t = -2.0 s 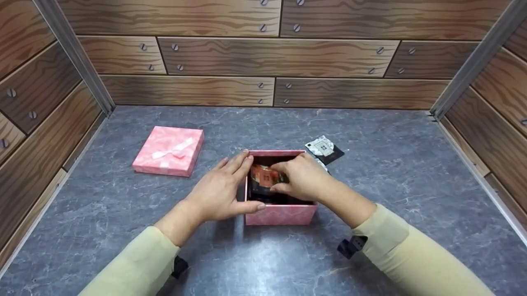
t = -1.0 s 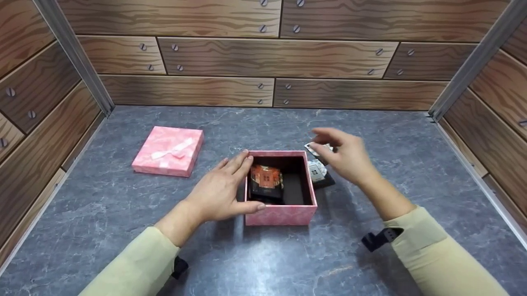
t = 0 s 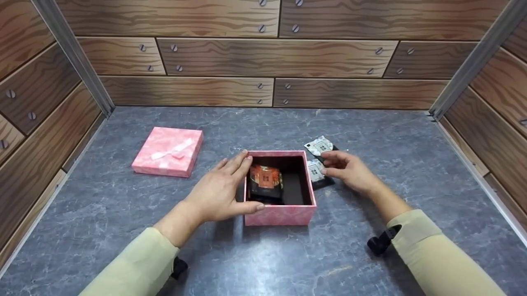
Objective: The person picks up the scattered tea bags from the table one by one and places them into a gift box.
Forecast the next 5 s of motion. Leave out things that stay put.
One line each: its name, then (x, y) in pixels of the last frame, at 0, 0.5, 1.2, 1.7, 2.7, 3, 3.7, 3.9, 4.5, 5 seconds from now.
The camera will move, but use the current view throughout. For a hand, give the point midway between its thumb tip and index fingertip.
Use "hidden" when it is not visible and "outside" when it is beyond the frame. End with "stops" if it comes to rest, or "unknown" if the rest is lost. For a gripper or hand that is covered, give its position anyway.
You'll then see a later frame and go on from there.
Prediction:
white and black tea bag: (318, 173) (318, 173) (317, 172) (317, 171) (318, 173) (319, 173) (319, 170) (322, 164) (308, 146) (282, 171)
right hand: (327, 167) (325, 172) (323, 174) (322, 174) (324, 172) (325, 172) (327, 169) (333, 164) (323, 145) (295, 168)

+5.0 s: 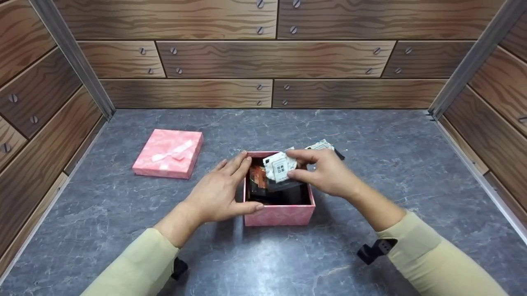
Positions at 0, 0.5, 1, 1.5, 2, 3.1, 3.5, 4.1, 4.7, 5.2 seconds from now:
white and black tea bag: (281, 171) (271, 174) (263, 178) (260, 180) stops
right hand: (294, 168) (283, 170) (278, 178) (277, 186) (277, 186) (280, 170) (316, 138) (341, 149) (334, 150) (332, 152)

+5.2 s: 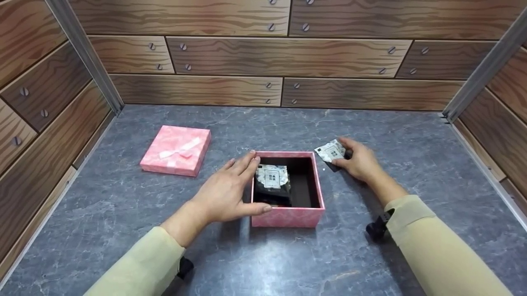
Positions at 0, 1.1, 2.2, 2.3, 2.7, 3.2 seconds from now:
white and black tea bag: (333, 152) (344, 154) (282, 174) (280, 174) (272, 177) (269, 178)
right hand: (341, 153) (352, 156) (292, 175) (290, 176) (282, 179) (279, 181)

